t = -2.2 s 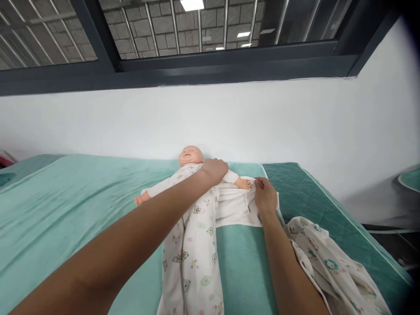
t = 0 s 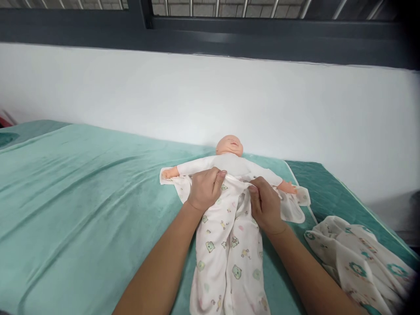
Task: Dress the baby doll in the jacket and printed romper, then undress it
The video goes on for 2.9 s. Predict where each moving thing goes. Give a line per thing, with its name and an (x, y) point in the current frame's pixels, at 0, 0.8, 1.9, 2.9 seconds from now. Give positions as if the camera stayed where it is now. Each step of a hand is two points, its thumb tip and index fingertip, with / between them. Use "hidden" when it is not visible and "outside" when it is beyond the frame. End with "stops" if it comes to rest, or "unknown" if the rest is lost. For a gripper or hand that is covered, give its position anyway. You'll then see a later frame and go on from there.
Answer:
white animal-print romper: (230, 245) (232, 253) (233, 265) (237, 268)
left hand: (223, 172)/(220, 183) (227, 178)/(219, 189) (216, 206)/(211, 212) (217, 221)/(216, 214)
right hand: (250, 187)/(245, 188) (232, 192)/(246, 189) (251, 226)/(258, 216) (258, 224)/(258, 221)

